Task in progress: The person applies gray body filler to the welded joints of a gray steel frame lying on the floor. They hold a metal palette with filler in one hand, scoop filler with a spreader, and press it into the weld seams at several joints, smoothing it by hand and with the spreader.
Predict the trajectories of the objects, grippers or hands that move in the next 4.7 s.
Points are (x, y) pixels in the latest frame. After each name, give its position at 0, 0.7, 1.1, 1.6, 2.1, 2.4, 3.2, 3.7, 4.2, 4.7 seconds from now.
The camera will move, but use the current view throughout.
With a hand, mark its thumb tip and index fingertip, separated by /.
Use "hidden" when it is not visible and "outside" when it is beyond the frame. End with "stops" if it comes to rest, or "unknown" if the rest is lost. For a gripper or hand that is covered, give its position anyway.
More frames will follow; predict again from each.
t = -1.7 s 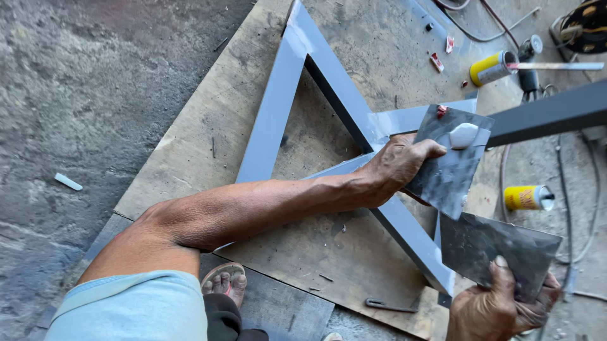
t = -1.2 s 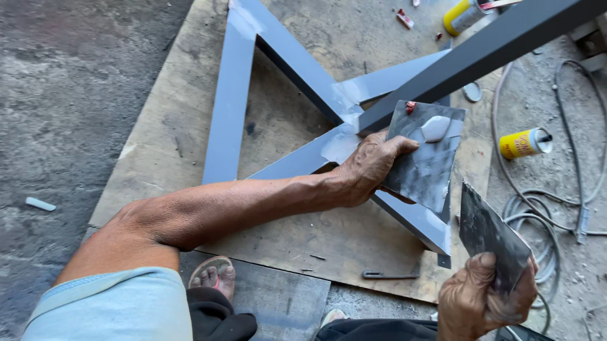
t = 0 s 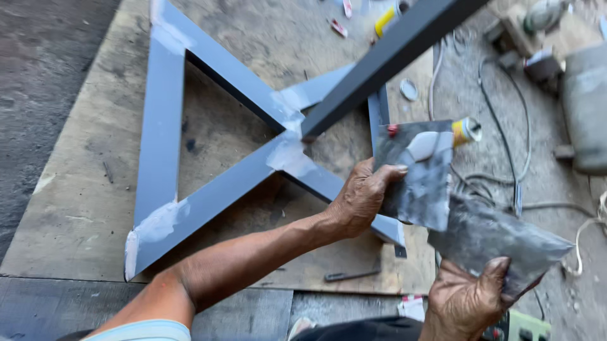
square metal palette with gray filler and red hardener: (415, 172) (400, 173) (426, 251) (434, 201) (401, 171) (404, 187) (406, 206) (376, 178) (395, 202) (396, 204)
smudged flat metal spreader blade: (498, 244) (416, 230) (507, 268) (451, 288) (432, 241) (422, 242) (432, 244) (476, 246) (468, 238) (453, 244)
left hand: (405, 167)/(413, 176) (389, 172)/(402, 170) (414, 239)/(432, 236) (415, 202)/(426, 200) (393, 183)/(409, 178) (395, 205)/(409, 198) (396, 225)/(403, 233) (371, 183)/(379, 186) (391, 205)/(395, 214) (390, 207)/(386, 203)
right hand: (485, 253)/(521, 240) (418, 245)/(416, 224) (502, 254)/(499, 238) (482, 263)/(473, 237) (440, 239)/(453, 218) (430, 238)/(444, 225) (435, 239)/(459, 228) (482, 244)/(485, 231) (463, 242)/(472, 225) (444, 249)/(464, 232)

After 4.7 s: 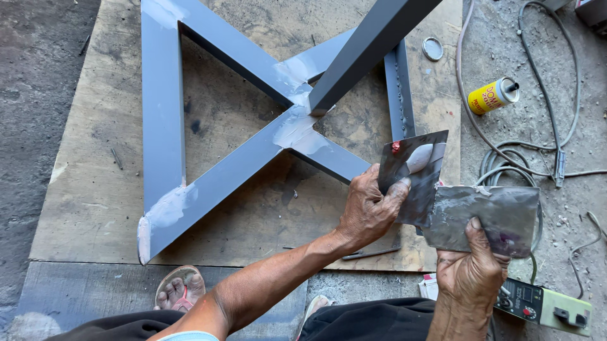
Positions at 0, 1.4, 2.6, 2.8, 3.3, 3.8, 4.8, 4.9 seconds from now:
square metal palette with gray filler and red hardener: (414, 177) (426, 172) (419, 145) (420, 159) (414, 159) (408, 233) (413, 258) (416, 267)
smudged flat metal spreader blade: (482, 220) (409, 247) (431, 214) (445, 210) (473, 226) (442, 287) (472, 253) (451, 243)
left hand: (407, 182)/(403, 177) (411, 173)/(417, 173) (404, 166)/(413, 162) (405, 175)/(414, 168) (405, 172)/(414, 169) (400, 243)/(405, 237) (407, 253)/(411, 258) (410, 261)/(415, 265)
right hand: (471, 225)/(495, 206) (420, 230)/(418, 221) (420, 220)/(418, 199) (433, 212)/(432, 198) (463, 220)/(482, 210) (464, 274)/(455, 266) (473, 279)/(480, 267) (461, 270)/(466, 255)

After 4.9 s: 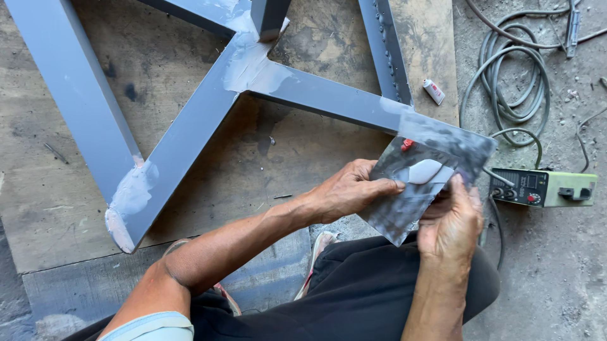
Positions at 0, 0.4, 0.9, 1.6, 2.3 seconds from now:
square metal palette with gray filler and red hardener: (408, 188) (410, 193) (410, 159) (384, 117) (445, 159)
smudged flat metal spreader blade: (446, 152) (434, 143) (420, 107) (395, 58) (484, 105)
left hand: (400, 183)/(407, 185) (401, 190)/(408, 188) (396, 159)/(403, 159) (370, 115)/(374, 125) (427, 164)/(442, 158)
right hand: (459, 178)/(464, 159) (463, 177)/(445, 164) (411, 195)/(405, 198) (453, 241)/(459, 252) (564, 162)/(502, 137)

